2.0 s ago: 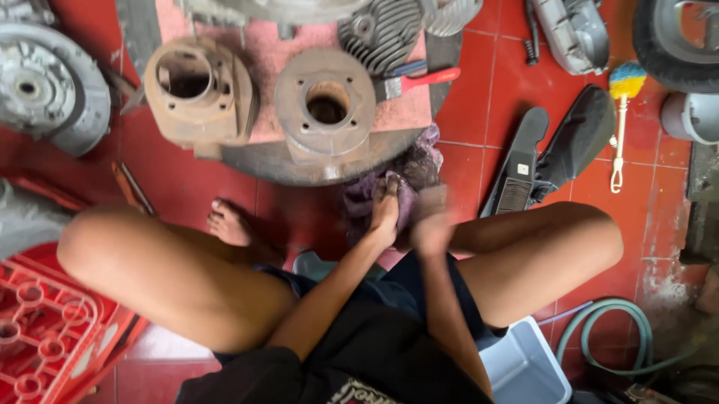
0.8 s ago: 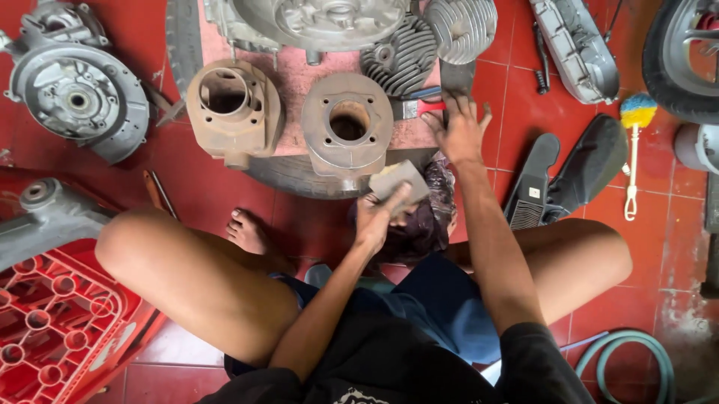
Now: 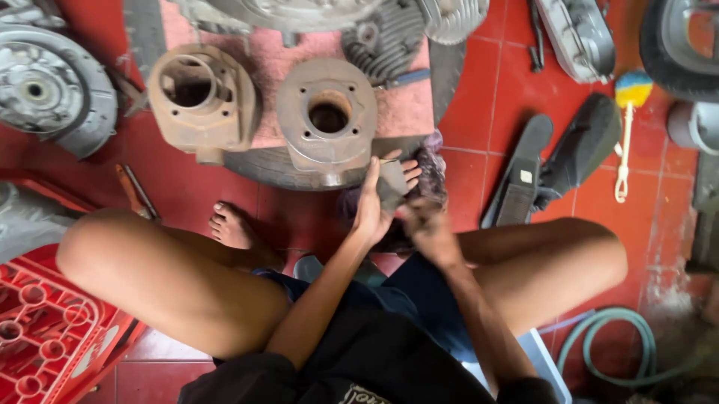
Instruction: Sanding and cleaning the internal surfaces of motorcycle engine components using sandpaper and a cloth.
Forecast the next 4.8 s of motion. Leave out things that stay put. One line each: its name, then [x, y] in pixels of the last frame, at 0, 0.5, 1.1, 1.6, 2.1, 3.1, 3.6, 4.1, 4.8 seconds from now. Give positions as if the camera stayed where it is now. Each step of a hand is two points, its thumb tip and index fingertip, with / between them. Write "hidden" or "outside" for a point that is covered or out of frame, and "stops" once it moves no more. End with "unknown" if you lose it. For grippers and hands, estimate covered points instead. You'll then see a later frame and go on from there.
folded gray sandpaper: [391, 182] [397, 179] [394, 173] [399, 178] [397, 172] [414, 186] [428, 204] [410, 222] [415, 181]
red-handled paintbrush: [404, 209] [419, 189] [412, 204] [422, 189] [416, 202] [428, 118] stops
rusty cylinder block with flat round top: [327, 116] [327, 116] [327, 116] [327, 116] [327, 116] [327, 116] [327, 116] [327, 116] [342, 132]
left hand: [372, 158]/[397, 151] [374, 153]/[401, 154] [376, 152]/[396, 152] [387, 146]/[394, 157] [380, 152]/[375, 157] [409, 182]/[416, 176] [419, 207]/[423, 207] [392, 210]/[386, 209] [353, 181]/[339, 144]
right hand: [404, 212]/[404, 217] [421, 188]/[433, 201] [422, 199]/[426, 206] [426, 189]/[433, 203] [416, 200]/[431, 215] [432, 164]/[418, 162] [448, 173]/[435, 163] [414, 244]/[410, 218] [431, 166]/[426, 166]

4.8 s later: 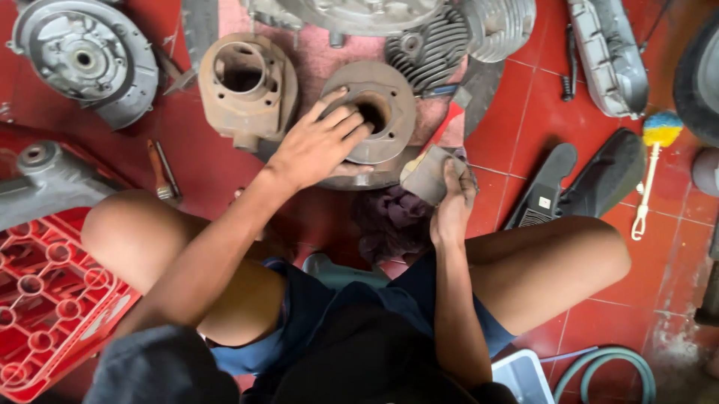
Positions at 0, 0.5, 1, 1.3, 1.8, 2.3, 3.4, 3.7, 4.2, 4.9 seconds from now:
folded gray sandpaper: [430, 175] [439, 194] [413, 176] [419, 140] [411, 156] [412, 160] hidden hidden hidden hidden
left hand: [371, 166]/[361, 129] [433, 214]/[436, 174] [361, 183]/[370, 114] [398, 155]/[367, 132] [395, 155]/[368, 128] [395, 193]/[388, 212] [404, 155]/[368, 121] [414, 146]/[378, 126] [389, 125]/[375, 125] [388, 125]/[377, 127]
right hand: [448, 161]/[442, 161] [449, 183]/[441, 189] [424, 155]/[421, 160] [418, 131]/[419, 147] [408, 140]/[423, 130] [411, 148]/[413, 142] [415, 144]/[431, 113] [421, 135]/[430, 105] [412, 137]/[425, 106] [420, 138]/[431, 103]

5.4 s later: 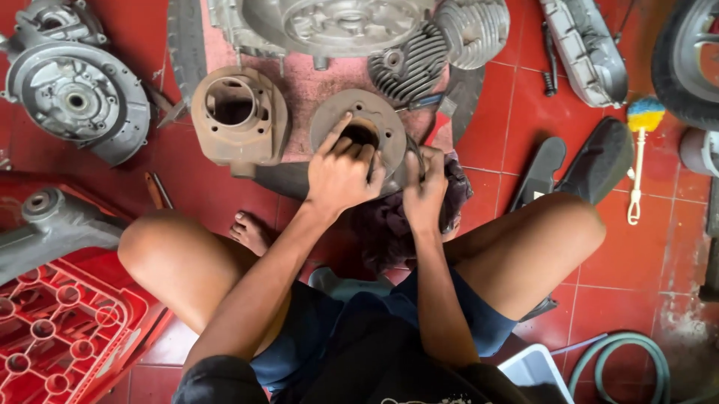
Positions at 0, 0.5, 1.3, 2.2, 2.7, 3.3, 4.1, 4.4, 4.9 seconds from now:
folded gray sandpaper: [412, 157] hidden hidden [403, 179] [401, 180] [397, 181] [407, 169] [411, 169] [397, 184]
right hand: [411, 154]/[411, 155] [408, 152]/[413, 153] [406, 189]/[412, 185] [394, 181]/[398, 159] [400, 179]/[397, 150] [397, 177]/[393, 149] [409, 171]/[405, 139] [418, 169]/[407, 141] [399, 188]/[403, 155]

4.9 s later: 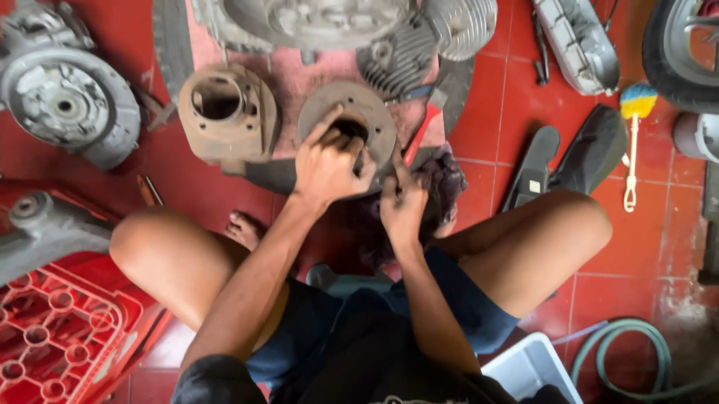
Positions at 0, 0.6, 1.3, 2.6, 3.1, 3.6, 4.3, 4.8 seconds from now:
folded gray sandpaper: [389, 180] [391, 176] [391, 175] hidden hidden hidden [438, 203] [417, 217]
left hand: [363, 150]/[353, 147] [363, 147]/[354, 147] [365, 151]/[357, 145] [364, 150]/[354, 147] [364, 149]/[356, 149] [363, 148]/[356, 148] [366, 148]/[365, 135] [419, 212]/[408, 205]
right hand: [391, 183]/[394, 150] [391, 171]/[395, 149] [390, 173]/[398, 142] [397, 159]/[393, 133] [394, 156]/[396, 131] [393, 175]/[395, 143] [445, 212]/[432, 205] [438, 210]/[427, 244]

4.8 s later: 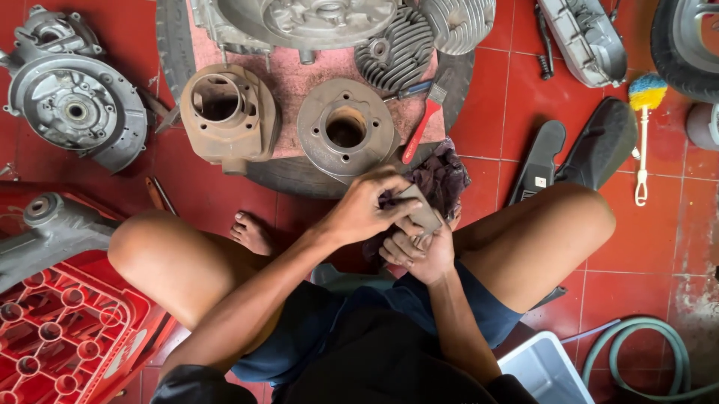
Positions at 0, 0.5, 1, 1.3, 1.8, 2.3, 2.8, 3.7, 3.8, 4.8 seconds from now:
folded gray sandpaper: [416, 210] [404, 209] [375, 158] [370, 142] [359, 158] [361, 125] [361, 134] [358, 121] [359, 129] [365, 123]
red-handled paintbrush: [427, 117] [429, 116] [436, 182] [411, 144] [408, 132] [404, 141] [401, 135] [374, 165] [386, 131] [381, 138]
left hand: [416, 205]/[406, 197] [414, 213]/[409, 203] [378, 140]/[379, 135] [363, 134]/[370, 123] [362, 142]/[377, 138] [362, 112]/[368, 107] [353, 126]/[360, 112] [345, 108]/[358, 98] [348, 111]/[357, 105] [348, 117]/[359, 111]
right hand: [438, 202]/[428, 237] [405, 137]/[430, 138] [449, 180]/[435, 179] [418, 144]/[424, 140] [405, 132]/[413, 131] [389, 135]/[409, 143] [390, 154]/[377, 140] [371, 166]/[349, 154] [388, 143]/[366, 119] [392, 151]/[360, 134]

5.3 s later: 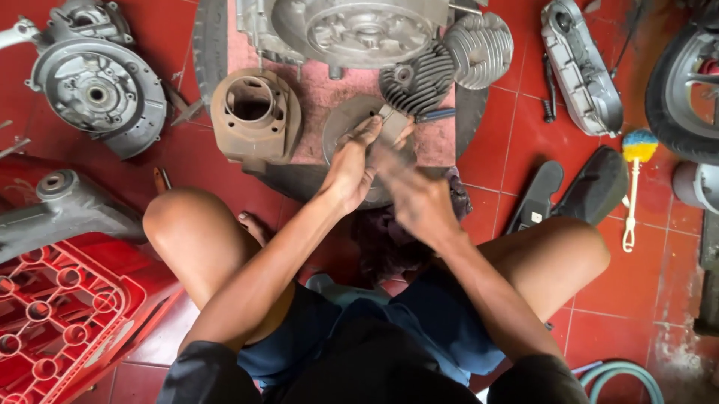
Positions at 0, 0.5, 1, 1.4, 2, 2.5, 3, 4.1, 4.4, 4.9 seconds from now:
folded gray sandpaper: [389, 128] [375, 137] [381, 157] [372, 141] [376, 150] [374, 150] [357, 143] [378, 134] [382, 131] [388, 131]
red-handled paintbrush: [410, 160] [419, 167] [418, 178] [416, 169] [408, 144] [400, 172] [441, 160] [396, 150] [392, 135] [418, 137]
left hand: [384, 114]/[384, 109] [394, 137]/[394, 128] [393, 156]/[398, 149] [390, 139]/[392, 135] [367, 125]/[376, 129] [370, 135]/[376, 135] [344, 131]/[367, 141] [364, 119]/[384, 119] [395, 117]/[380, 117] [383, 117]/[390, 119]
right hand: [394, 178]/[373, 170] [397, 163]/[435, 128] [396, 189]/[415, 152] [396, 179]/[399, 149] [423, 160]/[403, 155] [422, 190]/[396, 181] [442, 175]/[443, 153] [400, 160]/[391, 138] [406, 177]/[391, 175] [418, 150]/[415, 119]

